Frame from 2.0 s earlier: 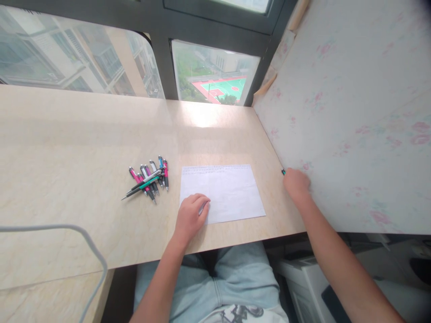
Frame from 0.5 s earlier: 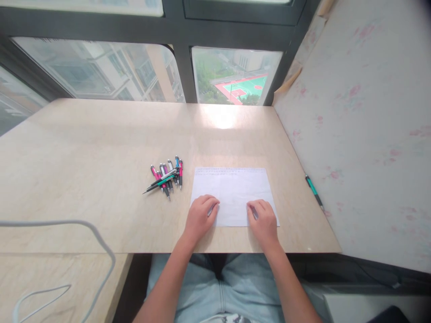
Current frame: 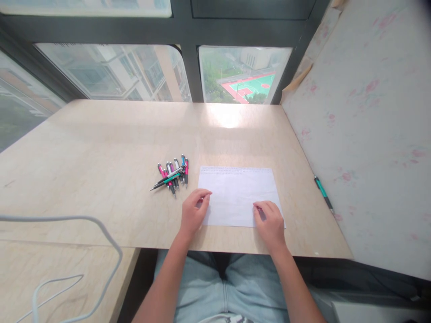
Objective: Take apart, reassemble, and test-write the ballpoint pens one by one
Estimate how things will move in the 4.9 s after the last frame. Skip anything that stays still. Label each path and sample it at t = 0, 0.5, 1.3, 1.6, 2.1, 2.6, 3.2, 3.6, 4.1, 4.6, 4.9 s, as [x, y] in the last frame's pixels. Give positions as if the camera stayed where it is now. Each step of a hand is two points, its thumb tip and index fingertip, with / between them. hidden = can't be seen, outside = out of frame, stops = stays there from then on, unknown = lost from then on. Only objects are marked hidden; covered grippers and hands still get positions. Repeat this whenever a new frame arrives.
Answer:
green ballpoint pen barrel: [172, 178] [173, 177] [173, 175] [193, 200] [217, 212] [214, 215] [217, 219] [221, 217] [220, 212] stops
left hand: [208, 197]/[211, 196] [167, 188]/[170, 183] [172, 186]/[173, 180] [206, 203]/[203, 199] [232, 215]/[228, 210] [224, 215]/[226, 212] [224, 216]/[226, 225] [222, 212]/[226, 228] [224, 211]/[229, 221] [223, 213]/[227, 216] [220, 212]/[226, 213]
right hand: [257, 208]/[253, 207] [260, 208]/[256, 207] [261, 208]/[256, 208] [260, 208]/[256, 205] [242, 204]/[236, 206] [238, 206]/[236, 222] [242, 207]/[241, 231] [241, 213]/[240, 233] [242, 211]/[238, 214] [240, 212]/[240, 220] [244, 209]/[243, 223]

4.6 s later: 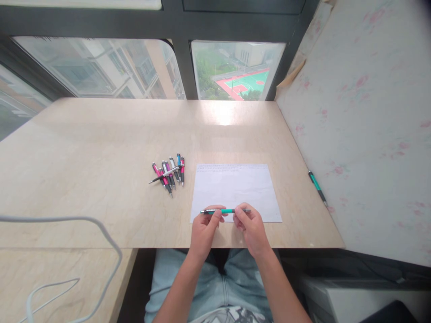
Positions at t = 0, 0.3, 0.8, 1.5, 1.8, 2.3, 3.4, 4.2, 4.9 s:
right hand: [237, 209]/[238, 217] [241, 206]/[240, 219] [238, 209]/[238, 212] [237, 214]/[239, 205] [237, 212]/[239, 213] [237, 212]/[238, 213] [237, 214]/[236, 208] [238, 212]/[240, 209] [245, 209]/[242, 207]

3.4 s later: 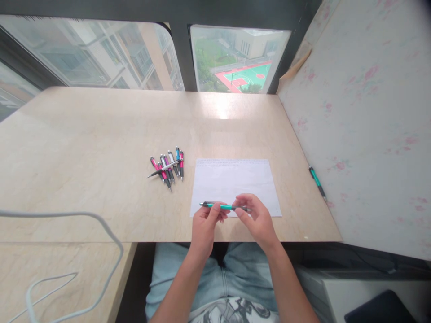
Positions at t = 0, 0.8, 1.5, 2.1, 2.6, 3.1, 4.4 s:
green ballpoint pen barrel: [216, 206] [216, 205] [221, 205] [223, 212] [223, 212] [225, 214] [219, 186]
left hand: [219, 204]/[224, 209] [219, 204]/[225, 205] [223, 204]/[229, 204] [226, 211]/[232, 210] [224, 210]/[231, 210] [229, 214]/[236, 214] [222, 184]/[226, 184]
right hand: [237, 209]/[236, 203] [239, 207]/[240, 204] [246, 204]/[243, 202] [250, 212]/[245, 209] [249, 218]/[249, 203] [256, 216]/[254, 218] [242, 187]/[240, 192]

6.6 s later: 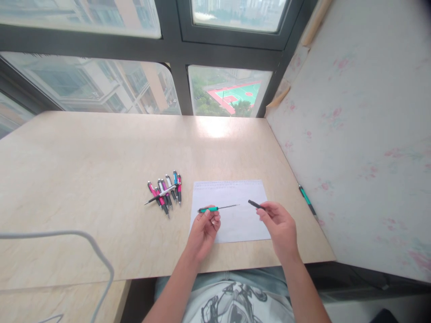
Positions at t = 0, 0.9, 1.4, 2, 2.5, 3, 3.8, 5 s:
black pen grip section: [256, 205] [249, 199] [250, 199] [248, 200] [250, 199] [249, 199] [242, 201] [250, 199]
thin pen ink refill: [228, 206] [230, 205] [232, 205] [235, 206] [234, 205] [236, 206] [231, 209] [234, 212]
right hand: [260, 211]/[261, 207] [251, 203]/[252, 206] [251, 203]/[253, 205] [250, 203]/[251, 205] [251, 202]/[253, 205] [255, 203]/[254, 206] [246, 215]/[242, 215] [250, 200]/[249, 193]

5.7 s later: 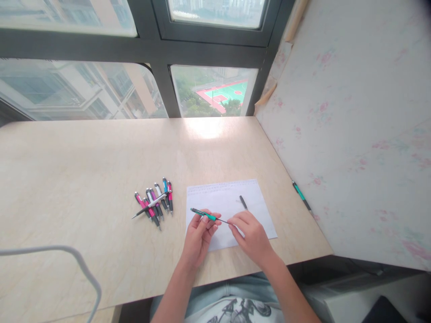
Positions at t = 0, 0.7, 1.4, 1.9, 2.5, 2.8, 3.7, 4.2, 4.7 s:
green ballpoint pen barrel: [205, 214] [205, 215] [209, 218] [215, 220] [211, 216] [212, 217] [228, 219] [233, 215] [226, 213]
thin pen ink refill: [225, 222] [236, 209] [240, 201] stops
left hand: [209, 217]/[210, 214] [209, 218]/[210, 214] [213, 222]/[211, 215] [220, 225]/[218, 217] [215, 218]/[203, 204] [216, 220]/[206, 206] [227, 226]/[223, 211] [219, 227]/[222, 221] [217, 233]/[222, 226]
right hand: [233, 225]/[227, 225] [244, 217]/[240, 213] [230, 224]/[226, 226] [224, 219]/[224, 229] [238, 215]/[236, 220] [235, 208]/[232, 210] [230, 216]/[229, 212] [235, 213]/[233, 211] [230, 210]/[225, 205]

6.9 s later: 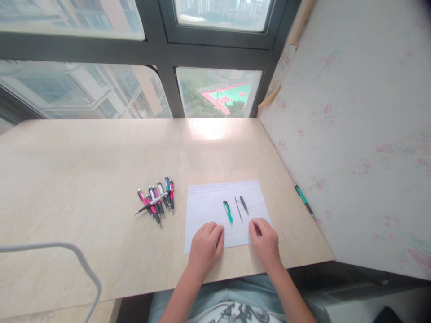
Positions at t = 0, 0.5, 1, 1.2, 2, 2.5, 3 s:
green ballpoint pen barrel: [228, 212] [228, 212] [226, 213] [220, 215] [211, 220] [215, 222] [217, 222]
left hand: [222, 234]/[224, 235] [222, 233]/[224, 234] [219, 234]/[223, 232] [218, 232]/[221, 230] [213, 219]/[216, 218] [216, 220]/[219, 219] [218, 221]/[221, 219]
right hand: [252, 224]/[250, 229] [245, 224]/[242, 224] [232, 222]/[232, 220] [227, 225]/[227, 224] [231, 207]/[228, 207] [234, 222]/[233, 223] [233, 225]/[231, 224]

